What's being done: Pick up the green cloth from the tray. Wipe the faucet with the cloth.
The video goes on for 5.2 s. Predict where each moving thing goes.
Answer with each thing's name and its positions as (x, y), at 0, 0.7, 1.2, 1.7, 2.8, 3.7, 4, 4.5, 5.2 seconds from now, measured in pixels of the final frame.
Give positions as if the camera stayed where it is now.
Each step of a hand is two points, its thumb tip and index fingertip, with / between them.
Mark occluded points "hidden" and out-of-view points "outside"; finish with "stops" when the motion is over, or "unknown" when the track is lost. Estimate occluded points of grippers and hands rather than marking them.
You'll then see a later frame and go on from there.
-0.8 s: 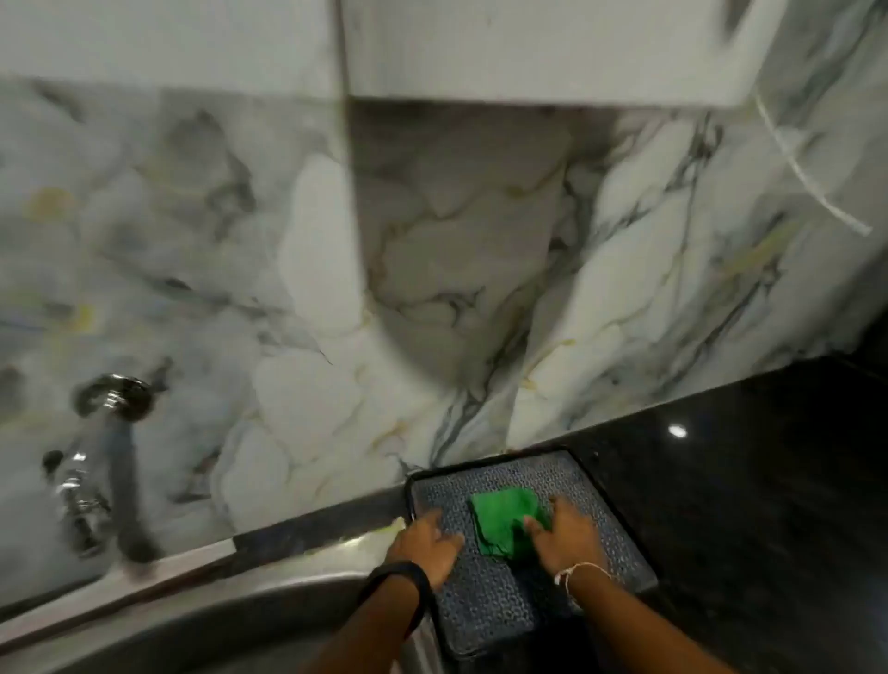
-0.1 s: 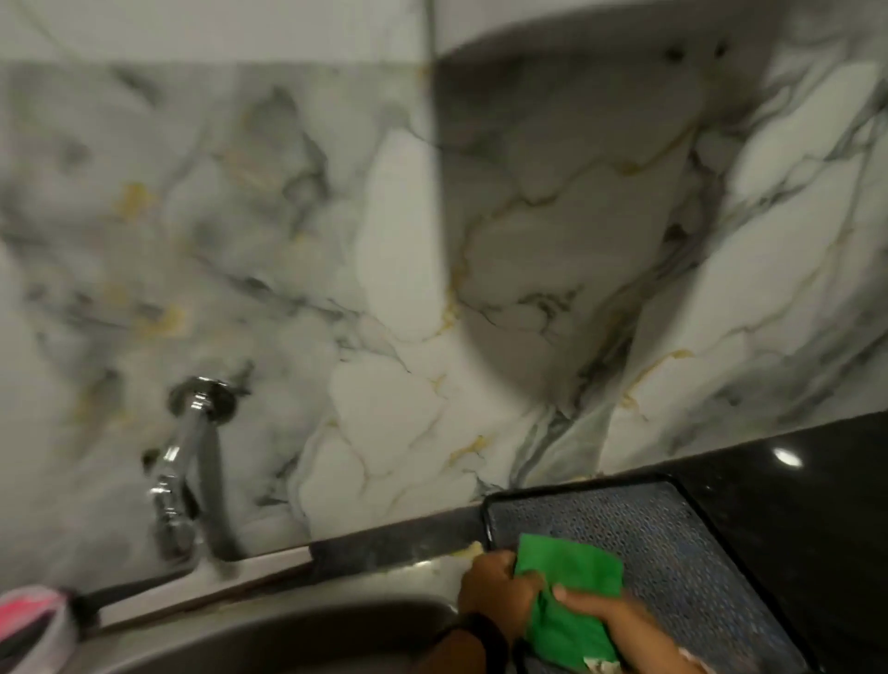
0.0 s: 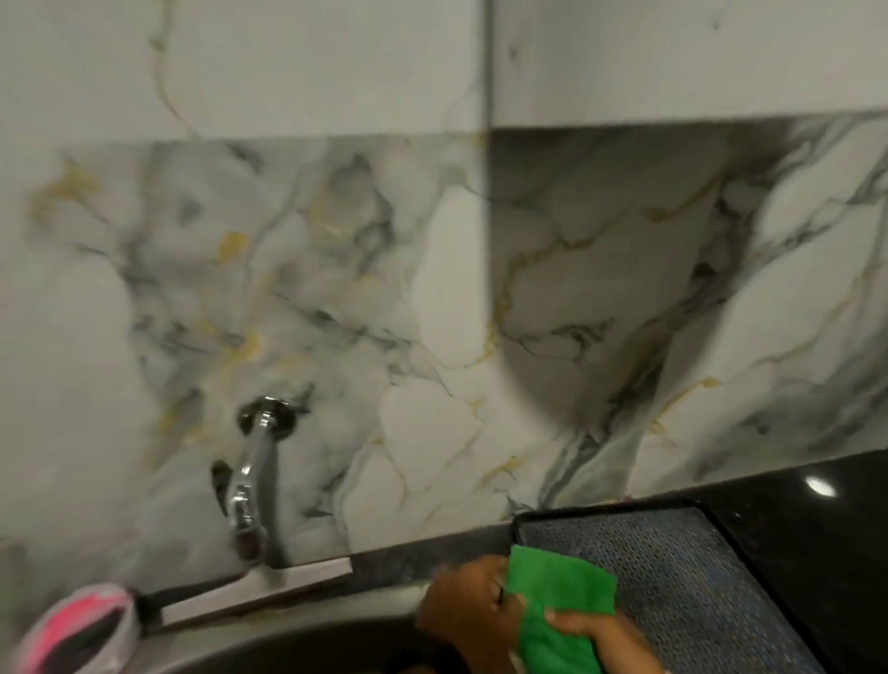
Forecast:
green cloth: (561, 605) (292, 419) (272, 477) (296, 452) (255, 460) (220, 444) (234, 511) (257, 443) (250, 540)
left hand: (517, 586)/(512, 561) (162, 286)/(172, 221) (159, 285)/(163, 218) (168, 290)/(175, 223) (169, 291)/(174, 227) (164, 291)/(168, 224) (171, 290)/(177, 223) stops
right hand: (544, 636)/(541, 611) (309, 433)/(279, 393) (255, 490)/(231, 480) (278, 455)/(278, 438) (216, 407)/(259, 424) (202, 468)/(233, 418) (222, 477)/(267, 469) (246, 421)/(276, 427) (240, 477)/(209, 507)

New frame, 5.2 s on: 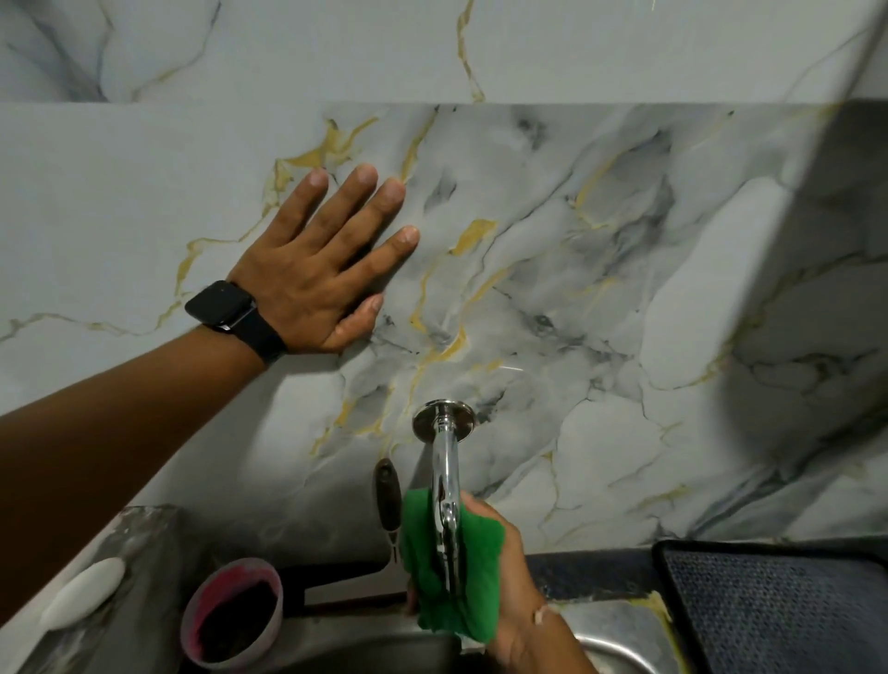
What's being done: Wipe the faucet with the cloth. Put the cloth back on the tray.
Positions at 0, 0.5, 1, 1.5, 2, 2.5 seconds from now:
green cloth: (455, 567) (445, 489) (414, 495) (444, 485) outside outside
left hand: (381, 281)/(411, 205) (382, 279)/(410, 206) (382, 279)/(410, 204) (380, 284)/(410, 210) outside/(611, 599) outside
right hand: (436, 491)/(404, 521) (430, 428)/(458, 437) (404, 558)/(400, 504) (411, 463)/(458, 443) outside outside

